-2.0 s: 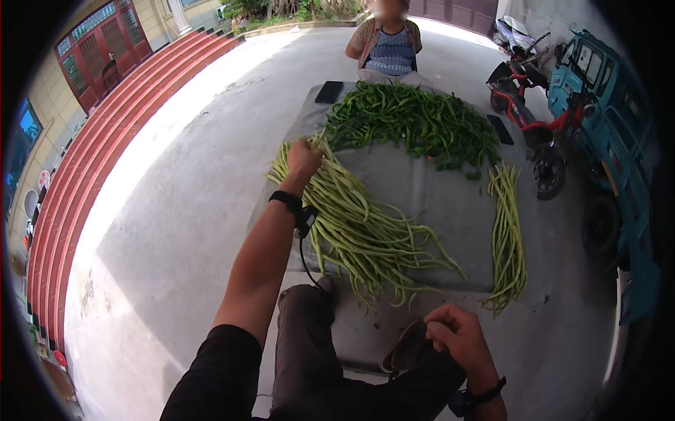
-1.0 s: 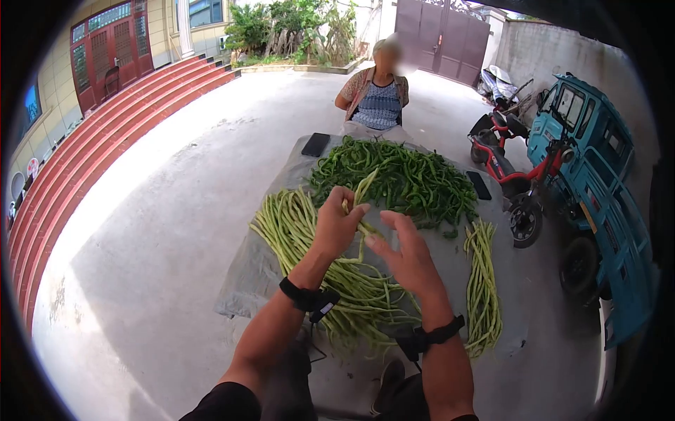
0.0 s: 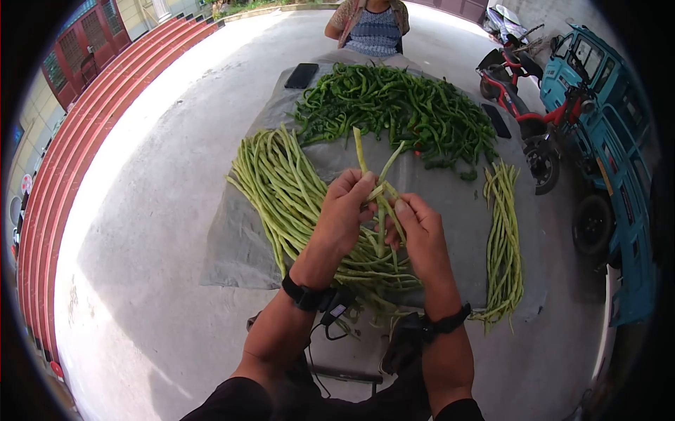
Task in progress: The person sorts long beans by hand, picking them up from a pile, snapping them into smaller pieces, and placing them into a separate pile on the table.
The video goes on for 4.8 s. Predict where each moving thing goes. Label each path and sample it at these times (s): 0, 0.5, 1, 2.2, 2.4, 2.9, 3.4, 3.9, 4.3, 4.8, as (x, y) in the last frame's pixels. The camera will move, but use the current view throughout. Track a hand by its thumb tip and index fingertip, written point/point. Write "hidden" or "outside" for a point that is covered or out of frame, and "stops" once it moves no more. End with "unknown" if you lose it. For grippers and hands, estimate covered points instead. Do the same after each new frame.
small bunch of long beans: (382, 200) (386, 205) (402, 214) (402, 212) (403, 214) (410, 214) (427, 217) (586, 268) (537, 244) (498, 210)
left hand: (368, 173)/(373, 180) (376, 184)/(381, 189) (390, 206)/(392, 213) (394, 203)/(409, 198) (395, 202)/(411, 201) (411, 223)/(411, 210) (424, 231)/(425, 208) (406, 220)/(406, 205) (390, 216)/(392, 207) (372, 212)/(373, 204)
right hand: (401, 201)/(386, 204) (403, 198)/(393, 201) (440, 187)/(436, 194) (415, 231)/(414, 229) (414, 233)/(414, 231) (407, 219)/(416, 206) (432, 214)/(434, 207) (631, 254)/(625, 237) (549, 210)/(549, 213) (490, 179)/(495, 180)

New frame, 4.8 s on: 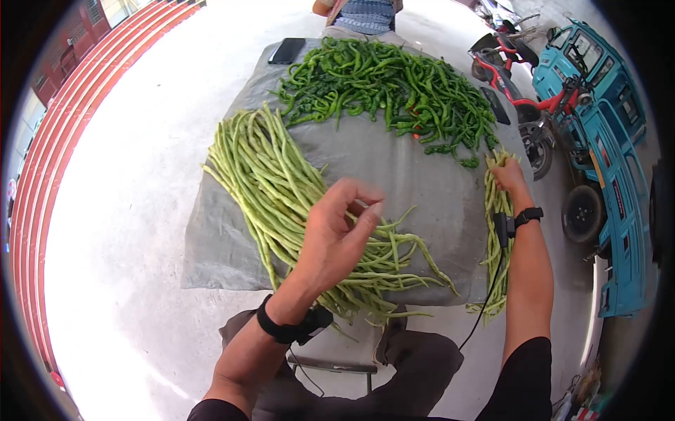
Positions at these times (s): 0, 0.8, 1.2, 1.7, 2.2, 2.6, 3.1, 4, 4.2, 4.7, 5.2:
left hand: (377, 210)/(378, 200) (458, 326)/(472, 304) (484, 381)/(482, 375) outside/(447, 415) outside outside outside (429, 386)/(433, 377) (427, 326)/(432, 319) (276, 168)/(267, 158) (300, 172)/(282, 160)
right hand: (491, 167)/(496, 168) (587, 144)/(575, 142) (491, 134)/(476, 128) unknown

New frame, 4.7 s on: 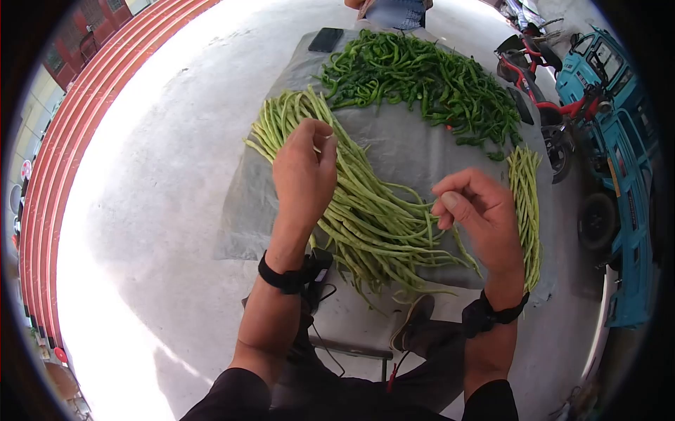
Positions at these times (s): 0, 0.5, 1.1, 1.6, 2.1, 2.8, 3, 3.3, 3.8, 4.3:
pale green long bean: hidden (347, 154) (433, 187) (443, 178) (450, 182) (465, 184) (498, 177) (563, 190) (553, 192) (540, 224)
left hand: (334, 140)/(325, 131) (350, 148)/(333, 137) (425, 157)/(420, 144) (364, 117)/(393, 121) (391, 127)/(400, 124) (397, 137)/(410, 143) (413, 145)/(437, 167) (436, 166)/(449, 182) (429, 164)/(439, 173) (430, 166)/(437, 173)
right hand: (447, 196)/(439, 191) (439, 198)/(432, 195) (448, 213)/(453, 198) (492, 223)/(491, 216) (506, 235)/(508, 223) (503, 233)/(501, 229) (535, 219)/(526, 220) (579, 208)/(564, 204) (552, 208)/(549, 201) (548, 227)/(548, 228)

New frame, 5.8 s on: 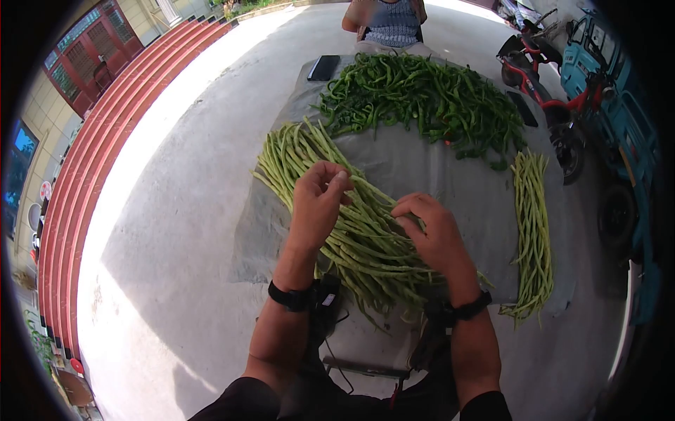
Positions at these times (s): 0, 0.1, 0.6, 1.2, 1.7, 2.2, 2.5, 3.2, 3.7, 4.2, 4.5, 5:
pale green long bean: (371, 188) (381, 188) (404, 192) (415, 203) (505, 193) (587, 170) (555, 195) (530, 216) (519, 202) (527, 200) (532, 202) hidden
left hand: (343, 174)/(347, 173) (362, 183)/(363, 189) (351, 169)/(366, 164) (373, 174)/(384, 170) (428, 212)/(442, 216) (432, 215)/(445, 221) (435, 217)/(446, 222) (445, 224)/(453, 229) (442, 225)/(451, 231) (434, 221)/(443, 226) (434, 222)/(443, 229) (457, 263)/(457, 268)
right hand: (406, 220)/(401, 213) (413, 217)/(405, 210) (472, 232)/(462, 226) (476, 259)/(473, 241) (553, 220)/(539, 226) (596, 199)/(590, 191) (557, 219)/(553, 220) (542, 257)/(545, 257) (514, 217)/(515, 204) (529, 213)/(528, 202) (537, 208)/(541, 195) (455, 197)/(452, 186)

